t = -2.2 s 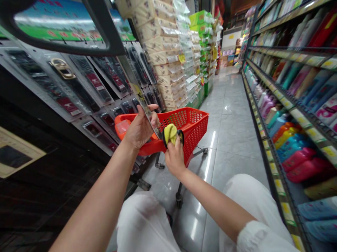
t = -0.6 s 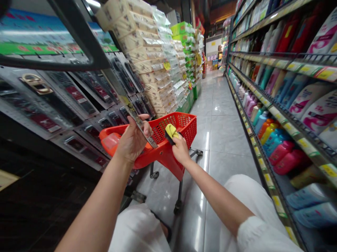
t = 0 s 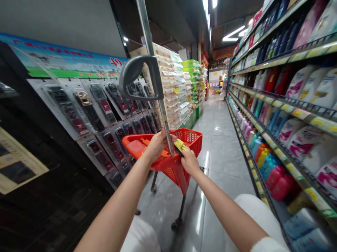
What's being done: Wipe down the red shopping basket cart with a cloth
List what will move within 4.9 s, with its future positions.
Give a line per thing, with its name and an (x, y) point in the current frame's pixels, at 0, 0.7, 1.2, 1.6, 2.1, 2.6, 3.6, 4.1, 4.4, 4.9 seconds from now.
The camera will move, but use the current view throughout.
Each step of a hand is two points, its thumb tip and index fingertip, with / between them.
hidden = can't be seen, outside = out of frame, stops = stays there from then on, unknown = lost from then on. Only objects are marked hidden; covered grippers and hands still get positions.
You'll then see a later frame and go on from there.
yellow and grey cloth: (180, 146) (187, 152) (194, 145) (200, 138) (195, 140) (194, 140) (191, 140) (183, 130) (161, 141) (176, 139)
left hand: (162, 128)/(173, 132) (148, 142)/(150, 146) (160, 142)/(161, 145) (165, 142)/(167, 146) (161, 145)/(161, 153) (160, 147)/(160, 151) (162, 143)/(160, 153) (163, 144)/(161, 155) (161, 145)/(160, 155) (163, 144)/(162, 155)

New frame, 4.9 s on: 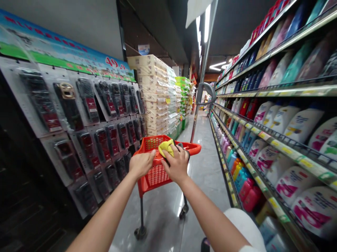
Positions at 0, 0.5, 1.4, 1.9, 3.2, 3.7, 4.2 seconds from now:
yellow and grey cloth: (167, 148) (168, 149) (169, 150) (191, 146) (185, 152) (189, 146) (194, 150)
left hand: (154, 152)/(151, 164) (153, 153)/(149, 164) (154, 151)/(150, 161) (168, 150)/(164, 162) (170, 159)/(171, 157) (170, 158)/(174, 153) unknown

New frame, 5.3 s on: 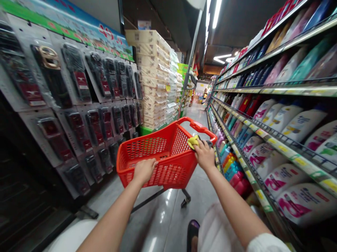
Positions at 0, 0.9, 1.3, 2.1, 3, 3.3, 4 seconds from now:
red shopping basket cart: (162, 157) (165, 164) (169, 178) (161, 185) (161, 177) (159, 181) (159, 185)
yellow and grey cloth: (194, 142) (182, 159) (183, 181) (194, 152) (185, 137) (169, 137) (138, 138)
left hand: (158, 162)/(155, 167) (170, 173)/(172, 167) (148, 160)/(146, 150) (134, 167)/(134, 157) (132, 151)/(131, 151) (130, 155)/(129, 155) (126, 158)/(125, 155)
right hand: (195, 152)/(192, 147) (186, 166)/(179, 164) (190, 187)/(180, 188) (198, 161)/(192, 156) (186, 143)/(183, 140) (175, 140)/(169, 133) (141, 144)/(135, 140)

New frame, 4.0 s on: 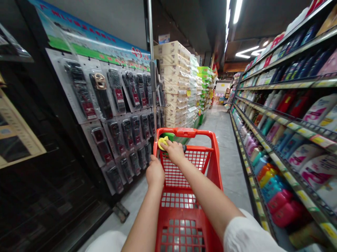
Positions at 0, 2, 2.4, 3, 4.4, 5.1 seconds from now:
red shopping basket cart: (187, 193) (186, 180) (186, 184) (186, 187) (185, 181) (184, 179)
yellow and grey cloth: (164, 143) (180, 127) (156, 131) (176, 120) hidden (166, 127)
left hand: (155, 162)/(153, 159) (159, 149)/(158, 150) (159, 156)/(157, 150) (157, 156)/(157, 152) stops
right hand: (168, 148)/(162, 144) (183, 128)/(180, 127) (162, 135)/(155, 133) (184, 127)/(177, 118) unknown

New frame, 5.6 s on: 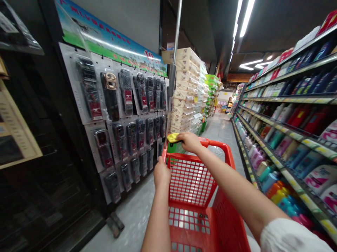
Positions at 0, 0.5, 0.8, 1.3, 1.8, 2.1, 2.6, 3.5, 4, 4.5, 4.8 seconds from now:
yellow and grey cloth: (174, 138) (173, 139) (177, 138) (191, 134) (207, 137) (220, 141) (209, 155) (207, 156) (195, 142) (222, 152) (222, 168)
left hand: (165, 165)/(165, 161) (164, 167)/(165, 162) (163, 166)/(164, 161) (164, 165)/(164, 160) (164, 164)/(165, 158) (166, 163)/(165, 157) (167, 157)/(165, 158) (165, 155)/(166, 153) (167, 159)/(165, 153) stops
right hand: (182, 144)/(175, 141) (176, 141)/(175, 143) (179, 141)/(178, 142) (194, 137)/(192, 137) (213, 145)/(207, 140) (224, 149)/(219, 148) (216, 161)/(208, 155) (214, 160)/(205, 154) (200, 148)/(191, 145) (226, 158)/(225, 160) (230, 177)/(221, 177)

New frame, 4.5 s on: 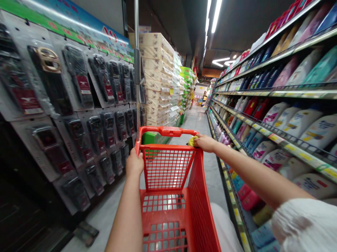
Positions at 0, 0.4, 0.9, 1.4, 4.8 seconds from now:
red shopping basket cart: (170, 189) (169, 191) (167, 190) hidden (171, 200)
yellow and grey cloth: (193, 141) (193, 156) (152, 146) (136, 165) (144, 177)
left hand: (141, 153)/(139, 148) (142, 153)/(139, 149) (132, 149)/(138, 150) unknown
right hand: (197, 146)/(196, 148) (200, 162)/(192, 164) (156, 151)/(150, 146) (138, 173)/(131, 168) (143, 177)/(145, 167)

